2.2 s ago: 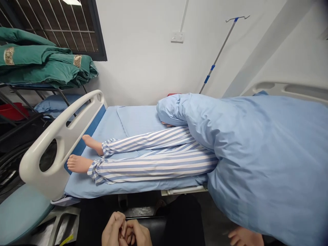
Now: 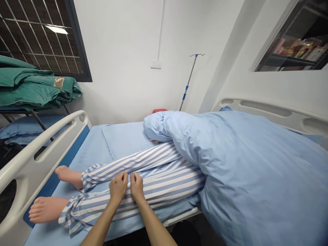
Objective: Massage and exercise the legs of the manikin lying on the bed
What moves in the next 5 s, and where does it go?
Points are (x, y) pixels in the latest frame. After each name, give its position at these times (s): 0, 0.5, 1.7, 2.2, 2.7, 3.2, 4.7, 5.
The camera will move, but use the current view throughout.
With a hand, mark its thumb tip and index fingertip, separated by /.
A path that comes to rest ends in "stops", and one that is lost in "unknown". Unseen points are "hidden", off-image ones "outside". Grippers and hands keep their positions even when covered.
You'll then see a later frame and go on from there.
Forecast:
left hand: (126, 174)/(126, 181) (135, 178)/(135, 182) (147, 175)/(147, 179) (152, 175)/(154, 179) (151, 174)/(152, 180) (95, 188)/(95, 193) (89, 195)/(92, 187) (90, 189)/(93, 187)
right hand: (133, 174)/(132, 181) (138, 172)/(139, 179) (151, 174)/(151, 180) (155, 170)/(155, 177) (156, 172)/(155, 178) (154, 174)/(154, 180) (92, 184)/(90, 191) (93, 182)/(89, 190)

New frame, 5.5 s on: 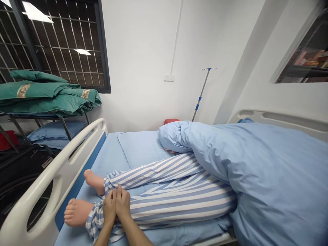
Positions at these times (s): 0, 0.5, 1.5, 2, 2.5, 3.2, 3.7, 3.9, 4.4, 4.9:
left hand: (117, 189)/(117, 194) (117, 192)/(119, 194) (123, 189)/(124, 193) (127, 189)/(128, 195) (128, 191)/(130, 194) (131, 188)/(131, 194) (136, 190)/(137, 195) (135, 190)/(136, 194) (137, 190)/(138, 192) (139, 190)/(139, 195)
right hand: (120, 186)/(114, 195) (121, 185)/(117, 194) (128, 186)/(123, 195) (130, 186)/(125, 195) (132, 182)/(129, 191) (136, 186)/(132, 195) (140, 183)/(140, 193) (139, 184)/(140, 194) (141, 183)/(141, 191) (145, 186)/(143, 195)

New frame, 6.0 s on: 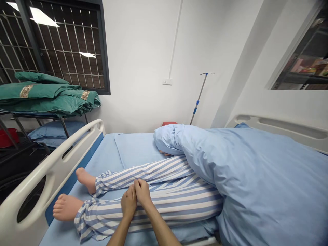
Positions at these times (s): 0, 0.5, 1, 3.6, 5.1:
left hand: (132, 191)/(133, 186) (135, 188)/(135, 188) (139, 175)/(140, 184) (145, 187)/(147, 192) (145, 187)/(146, 193)
right hand: (136, 179)/(137, 189) (141, 183)/(141, 192) (144, 182)/(143, 190) unknown

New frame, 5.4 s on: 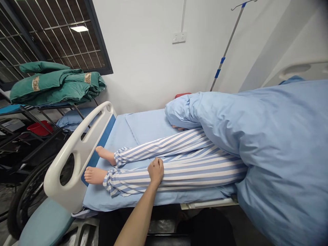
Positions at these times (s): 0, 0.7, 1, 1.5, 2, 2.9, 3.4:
left hand: (159, 160)/(161, 164) (159, 160)/(161, 164) (160, 159)/(161, 163) (163, 157)/(163, 162) (166, 158)/(167, 162) (169, 161)/(170, 164) (170, 159)/(170, 163)

